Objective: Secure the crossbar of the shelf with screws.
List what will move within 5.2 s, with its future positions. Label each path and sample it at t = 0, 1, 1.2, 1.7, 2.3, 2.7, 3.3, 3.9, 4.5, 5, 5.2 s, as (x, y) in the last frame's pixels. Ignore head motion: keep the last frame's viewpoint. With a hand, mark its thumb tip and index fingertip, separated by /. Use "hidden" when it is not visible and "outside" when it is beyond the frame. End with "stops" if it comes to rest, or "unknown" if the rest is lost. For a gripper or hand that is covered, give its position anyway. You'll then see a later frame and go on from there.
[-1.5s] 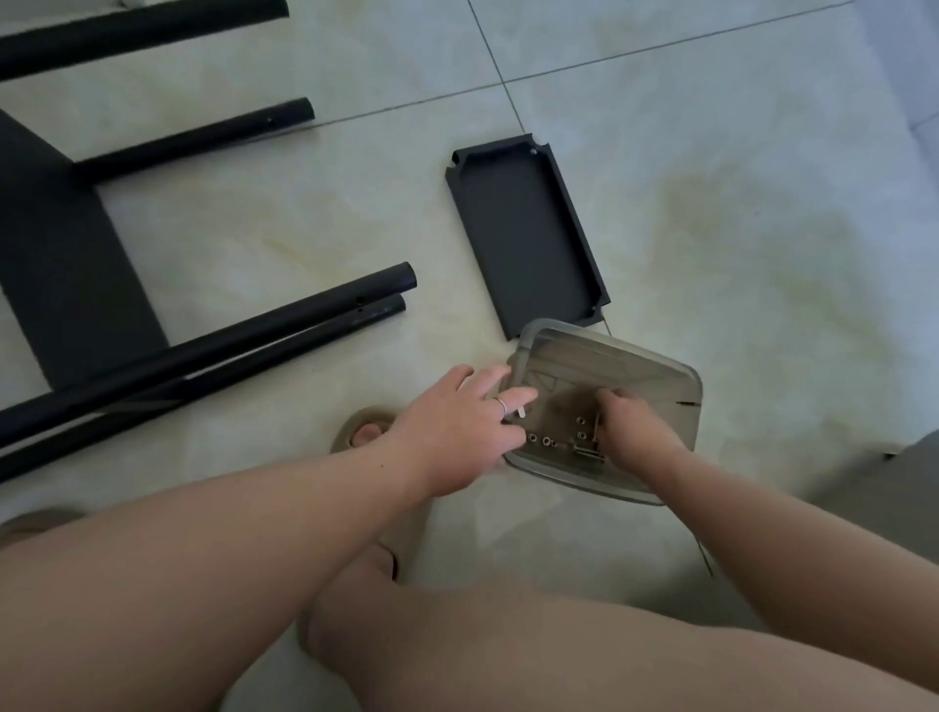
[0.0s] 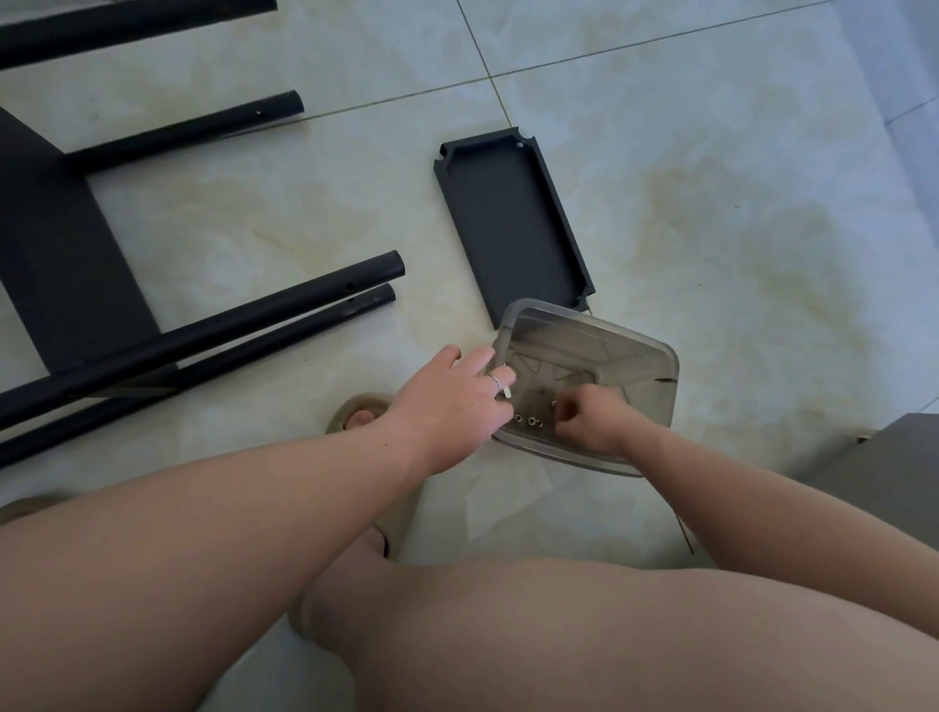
silver screw: hidden (93, 347) (48, 366) (47, 384) (57, 400) (62, 397) (70, 392) stops
left hand: (485, 411)/(489, 407) outside (10, 315)/(61, 355) (79, 335)/(84, 375) (82, 339)/(72, 376) (84, 337)/(79, 376) (84, 336)/(75, 366) (88, 320)/(87, 291) (468, 415)/(494, 390) (492, 421)/(496, 420) (492, 424)/(496, 423)
right hand: (560, 428)/(564, 427) (113, 358)/(107, 347) (88, 372)/(72, 363) (77, 399)/(71, 392) (84, 416)/(67, 413) (80, 403)/(67, 408) (70, 388)/(84, 368) (350, 419)/(341, 357) (558, 423)/(560, 387) (569, 410)/(559, 387) (561, 410)/(556, 391)

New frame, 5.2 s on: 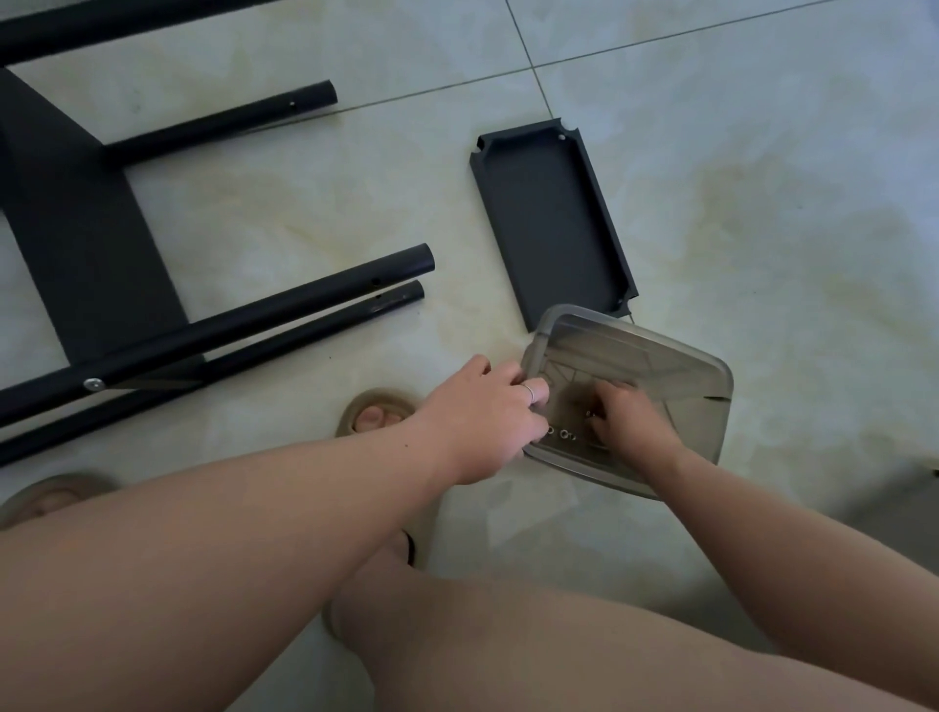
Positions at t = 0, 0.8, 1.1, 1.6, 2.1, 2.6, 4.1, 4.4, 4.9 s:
small metal nut: hidden (468, 284) (100, 251) hidden hidden hidden hidden hidden hidden
left hand: (524, 435)/(528, 434) (409, 217)/(429, 280) (159, 132)/(201, 233) outside (91, 340)/(128, 336) (97, 348)/(131, 347) (111, 356)/(116, 354) (110, 358)/(124, 354) (119, 357)/(134, 354)
right hand: (597, 421)/(592, 401) (470, 297)/(474, 290) (127, 248)/(110, 221) (50, 345)/(33, 232) (31, 395)/(21, 243) (70, 388)/(46, 261) (82, 379)/(46, 250) stops

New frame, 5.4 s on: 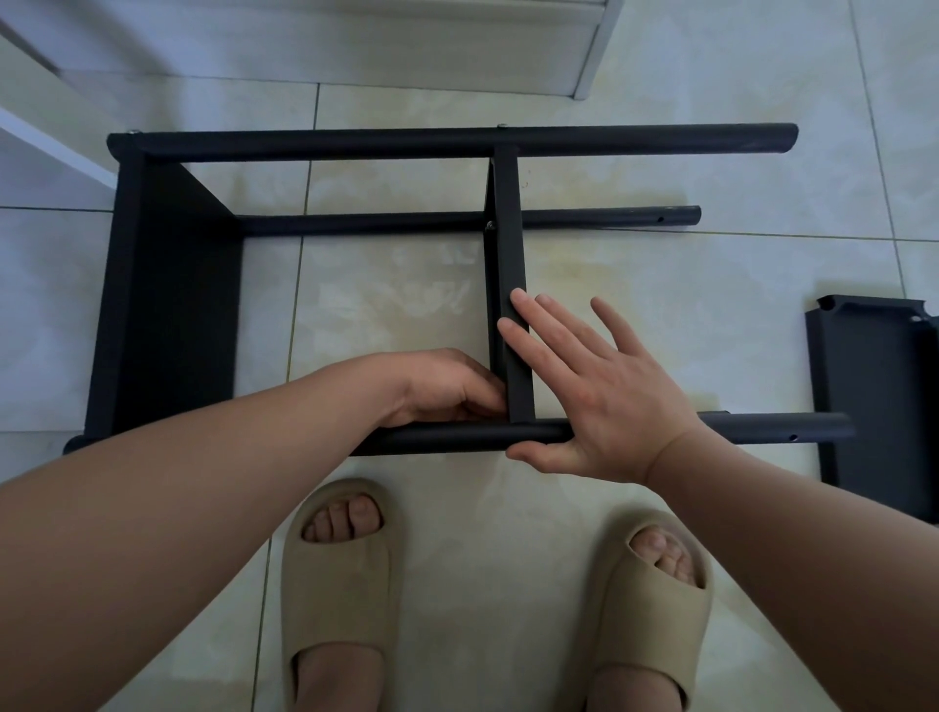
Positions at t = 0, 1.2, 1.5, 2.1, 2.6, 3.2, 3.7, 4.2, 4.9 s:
right hand: (506, 441)/(513, 318) (507, 441)/(511, 320) (506, 442)/(510, 321) (506, 441)/(509, 320) (506, 440)/(510, 321) (505, 438)/(509, 319) (504, 437)/(495, 316) (500, 436)/(495, 325) (497, 436)/(493, 328)

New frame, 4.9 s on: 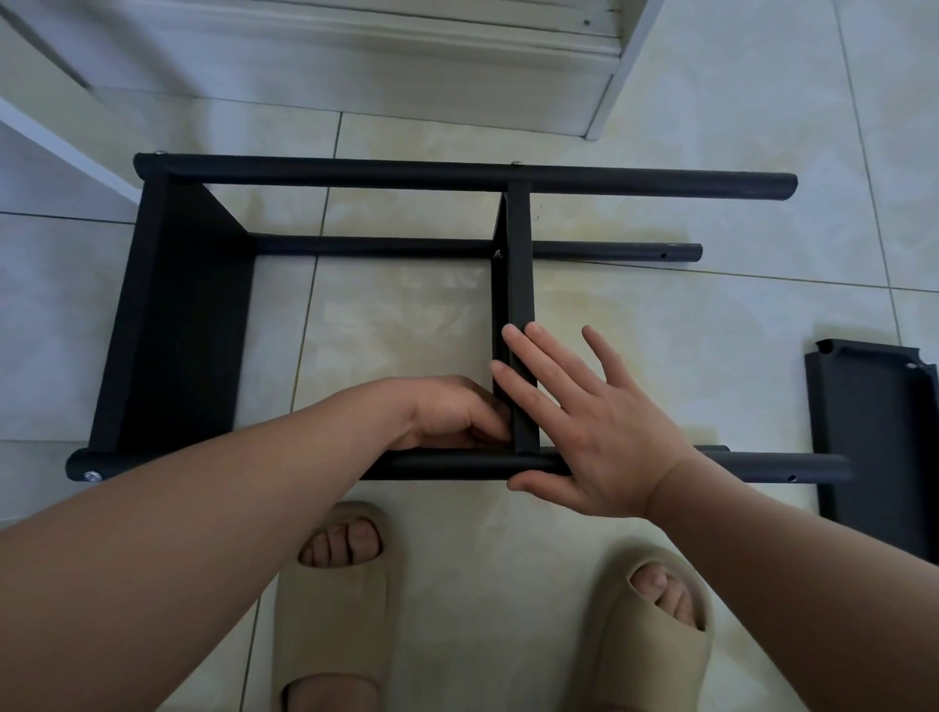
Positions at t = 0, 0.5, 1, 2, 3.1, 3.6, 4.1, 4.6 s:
right hand: (504, 467)/(504, 360) (505, 469)/(503, 361) (505, 469)/(505, 361) (503, 469)/(503, 363) (504, 465)/(518, 344) stops

